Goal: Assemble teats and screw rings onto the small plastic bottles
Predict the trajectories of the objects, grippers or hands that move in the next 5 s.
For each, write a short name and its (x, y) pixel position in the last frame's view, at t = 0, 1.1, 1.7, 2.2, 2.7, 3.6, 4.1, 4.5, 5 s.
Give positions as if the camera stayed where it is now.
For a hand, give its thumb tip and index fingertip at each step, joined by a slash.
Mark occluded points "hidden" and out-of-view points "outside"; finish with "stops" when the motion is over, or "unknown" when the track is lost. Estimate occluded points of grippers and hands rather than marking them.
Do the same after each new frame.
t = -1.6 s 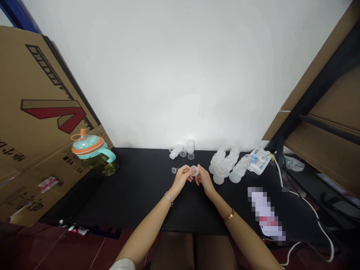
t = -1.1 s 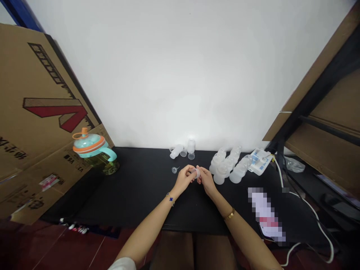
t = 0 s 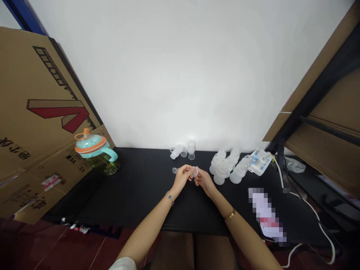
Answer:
right hand: (196, 166)/(195, 174) (196, 168)/(194, 169) (194, 170)/(194, 169) (193, 170)/(193, 168) (194, 170)/(193, 168) (193, 170)/(194, 168) (194, 170)/(195, 171) (194, 170)/(194, 167) (195, 168)/(194, 171)

